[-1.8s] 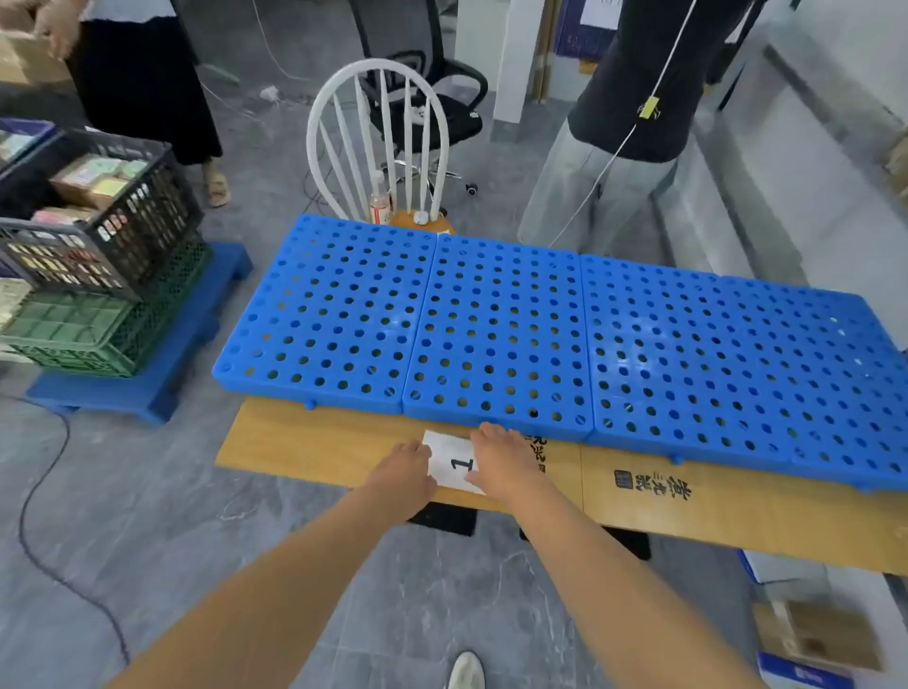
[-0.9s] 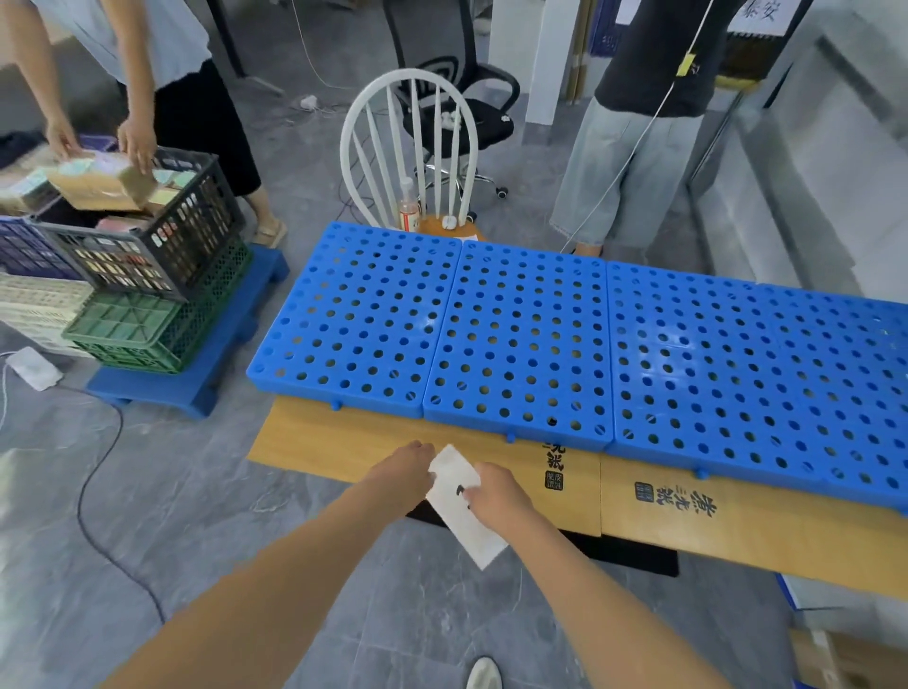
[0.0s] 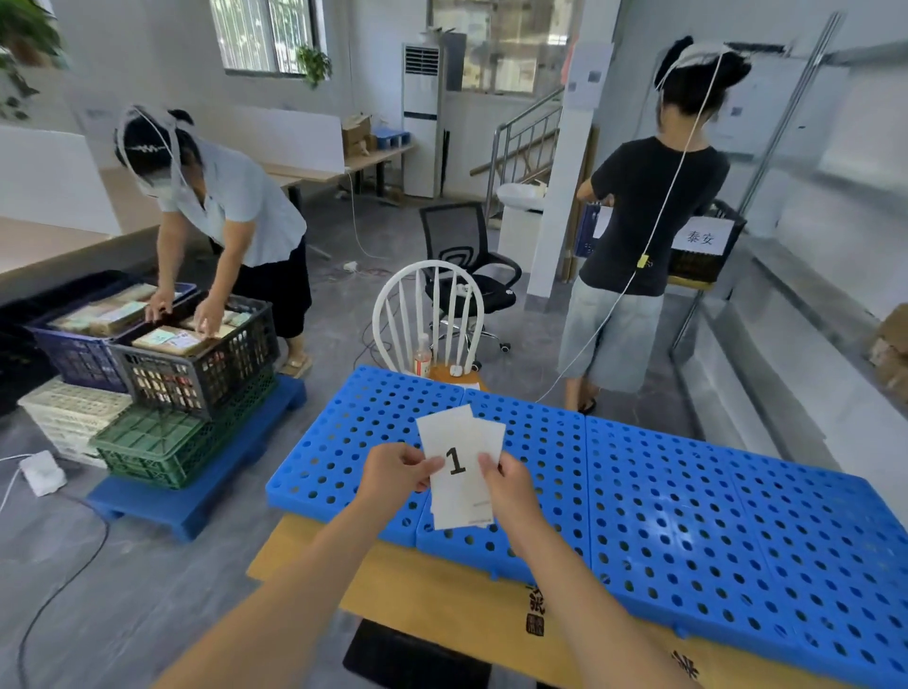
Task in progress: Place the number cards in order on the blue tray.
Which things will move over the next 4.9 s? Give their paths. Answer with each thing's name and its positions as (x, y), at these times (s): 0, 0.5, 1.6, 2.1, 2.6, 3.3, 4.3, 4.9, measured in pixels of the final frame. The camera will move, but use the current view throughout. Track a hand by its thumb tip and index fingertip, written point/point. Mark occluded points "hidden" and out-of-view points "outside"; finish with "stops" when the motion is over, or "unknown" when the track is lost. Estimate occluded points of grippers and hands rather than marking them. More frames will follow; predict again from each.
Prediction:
white number card 1: (457, 466) (429, 454) (357, 487) (353, 478) stops
white number card 2: hidden (465, 461) (425, 465) (463, 447) (505, 458) (510, 515) (507, 523) (507, 523)
white number card 3: hidden hidden hidden hidden (542, 478) (621, 532) (625, 501) (690, 534)
white number card 4: hidden hidden hidden hidden hidden hidden (680, 498) (841, 554)
left hand: (441, 460)/(428, 473) (412, 448)/(409, 455) (347, 473)/(330, 462) (456, 443)/(439, 442) (500, 453)/(500, 454) (503, 510)/(489, 508) (635, 476)/(610, 487) (702, 510)/(692, 521)
right hand: (483, 452)/(473, 456) (474, 451)/(469, 467) (439, 455)/(433, 463) (479, 439)/(476, 442) (557, 459)/(553, 467) (643, 515)/(638, 521) (675, 492)/(666, 494) (837, 556)/(825, 569)

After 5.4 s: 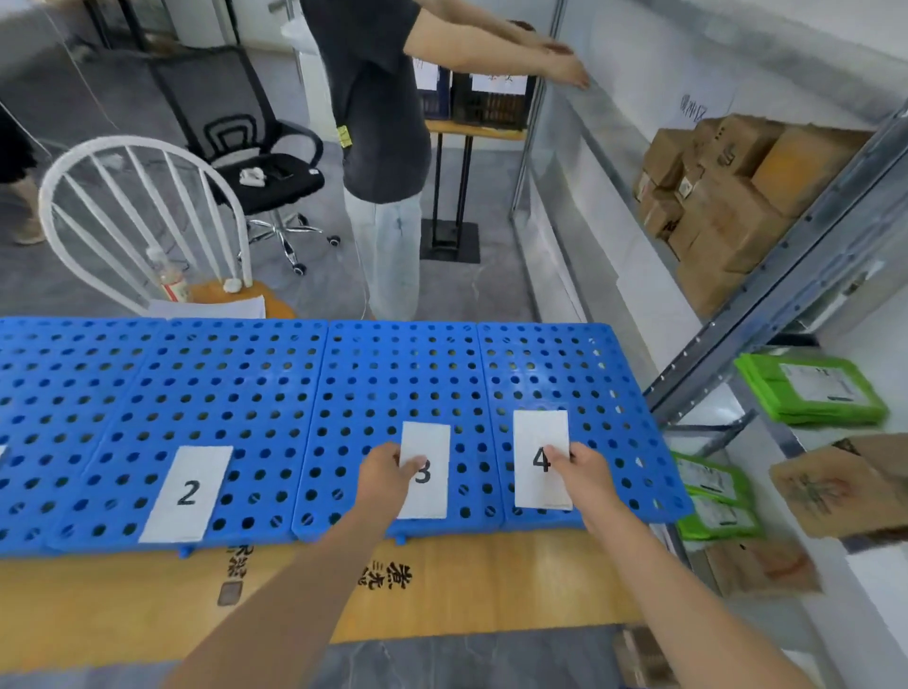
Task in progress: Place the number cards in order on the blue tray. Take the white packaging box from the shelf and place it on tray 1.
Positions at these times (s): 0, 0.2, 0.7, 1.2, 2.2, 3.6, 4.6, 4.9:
white number card 3: (424, 470) (411, 481) (406, 465) stops
white number card 4: (542, 459) (559, 463) (592, 455) (602, 475) (593, 473) stops
white Huawei packaging box: hidden hidden hidden hidden outside outside (880, 114) (556, 205)
left hand: (420, 453)/(407, 470) (405, 464)/(394, 477) (468, 415)/(453, 395) (545, 419)/(542, 394) (782, 245)/(795, 185) outside (659, 148)/(640, 108) (408, 228)/(410, 181)
right hand: (550, 446)/(545, 457) (567, 451)/(566, 464) (599, 441)/(596, 454) (610, 467)/(615, 481) outside outside outside (697, 310)/(718, 247)

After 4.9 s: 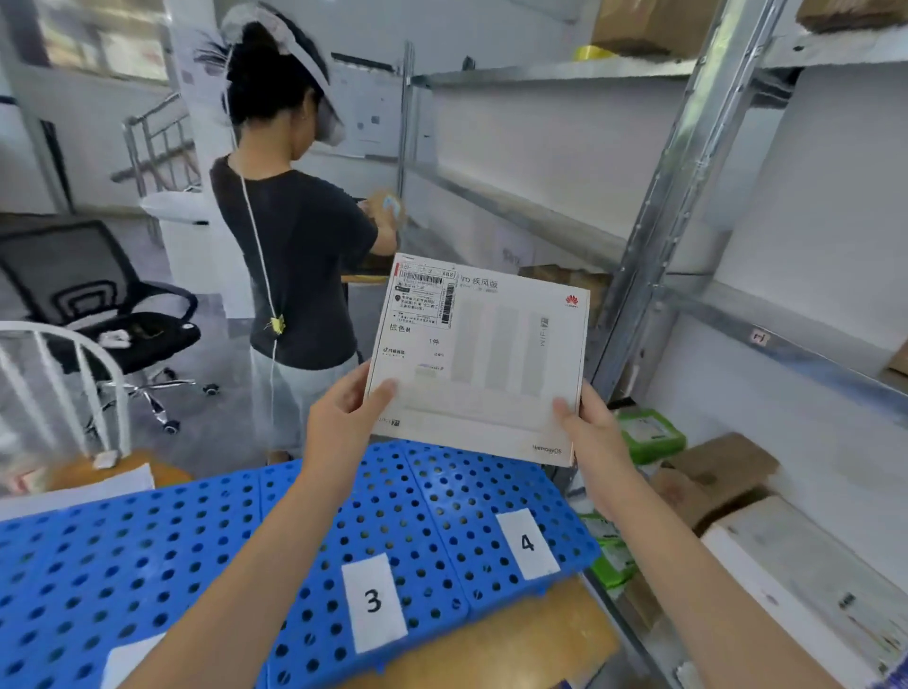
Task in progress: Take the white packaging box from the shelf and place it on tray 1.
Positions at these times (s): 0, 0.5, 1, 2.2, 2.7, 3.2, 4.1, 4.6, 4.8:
white Huawei packaging box: (478, 358) (279, 427) (92, 473) outside outside outside hidden hidden hidden
left hand: (394, 382)/(387, 353) (174, 490)/(167, 464) outside outside outside outside (542, 518)/(576, 420) unknown
right hand: (558, 399)/(557, 364) (376, 428)/(367, 397) (236, 457)/(223, 424) outside outside outside (682, 644)/(710, 555) unknown

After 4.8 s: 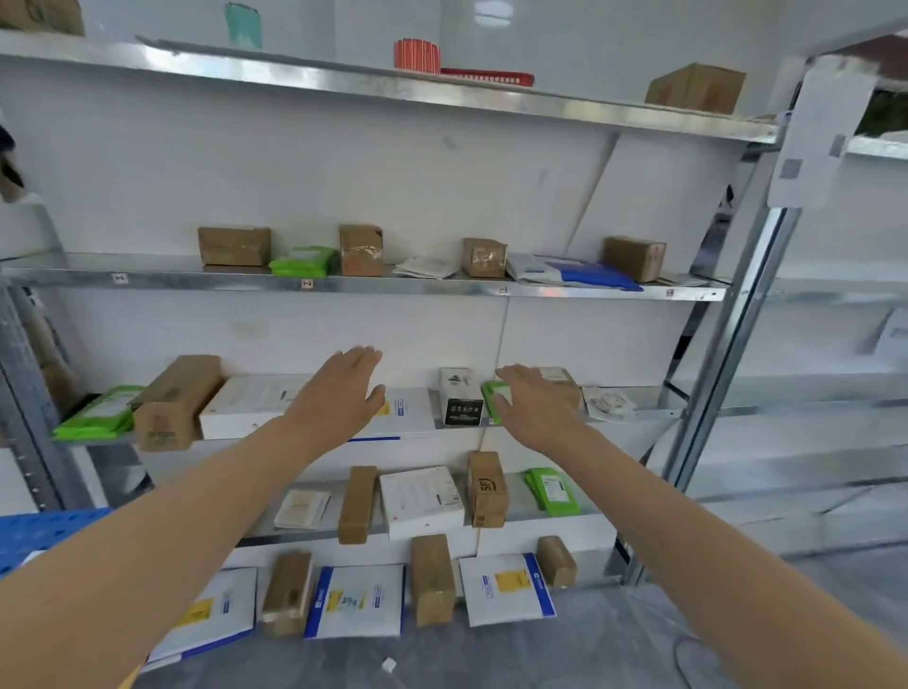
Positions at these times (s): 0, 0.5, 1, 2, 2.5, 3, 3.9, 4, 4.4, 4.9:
white Huawei packaging box: (253, 403) (253, 403) (253, 403) (253, 403) (270, 347) (276, 340) (132, 313) (62, 341) outside hidden
left hand: (380, 381)/(378, 346) (335, 357)/(331, 330) (257, 354)/(247, 333) (248, 374)/(240, 368) (252, 391)/(220, 388) (241, 381)/(232, 382) (24, 409)/(20, 403) outside outside unknown
right hand: (497, 392)/(499, 369) (418, 367)/(425, 353) (309, 367)/(311, 357) (293, 377)/(302, 376) (298, 394)/(314, 384) (305, 386)/(312, 384) (180, 350)/(175, 349) (120, 366)/(113, 366) outside unknown

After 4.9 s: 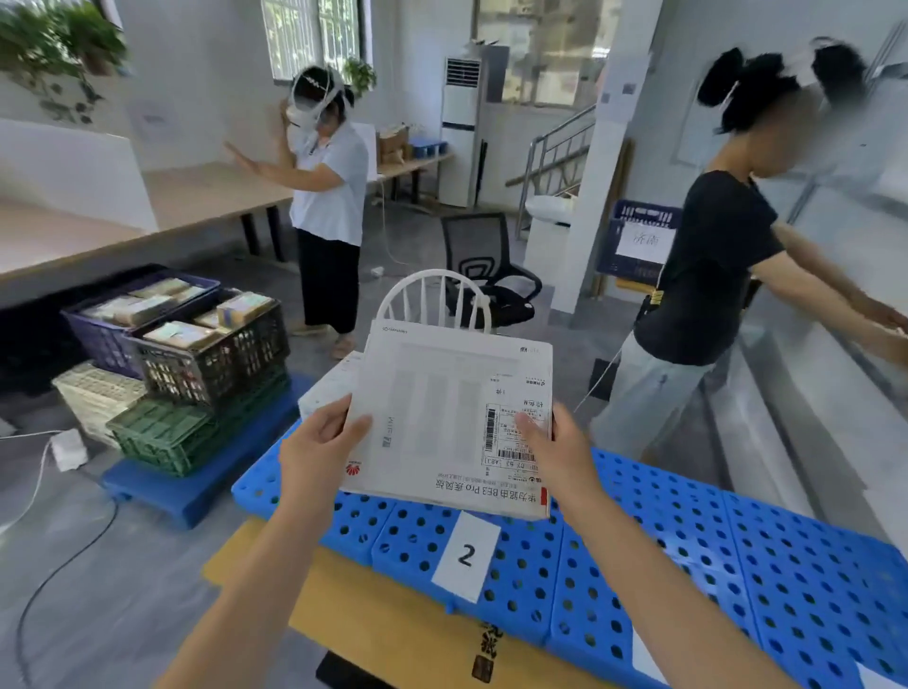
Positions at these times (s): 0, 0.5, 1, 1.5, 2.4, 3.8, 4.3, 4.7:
white Huawei packaging box: (450, 418) (400, 345) (366, 319) (360, 353) (346, 371) stops
left hand: (369, 418)/(360, 394) (334, 345)/(328, 330) (318, 321)/(317, 311) (323, 352)/(325, 346) (403, 299)/(415, 285) unknown
right hand: (519, 412)/(522, 396) (450, 349)/(456, 337) (413, 327)/(420, 321) (407, 362)/(417, 356) (464, 326)/(489, 318) unknown

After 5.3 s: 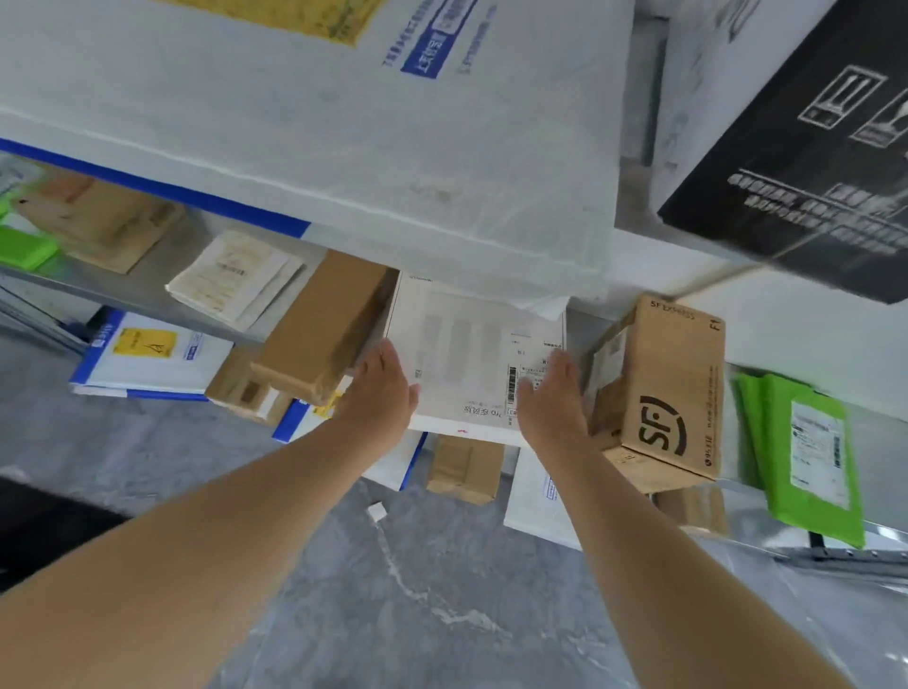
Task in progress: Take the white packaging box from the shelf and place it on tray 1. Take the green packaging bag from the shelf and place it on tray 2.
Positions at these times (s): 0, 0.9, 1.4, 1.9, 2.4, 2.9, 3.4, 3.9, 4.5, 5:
white Huawei packaging box: (471, 359) (458, 374) outside hidden hidden hidden hidden hidden hidden hidden
left hand: (417, 376)/(384, 332) (371, 384)/(366, 376) outside unknown
right hand: (527, 376)/(556, 350) (527, 388)/(545, 381) outside/(400, 682) unknown

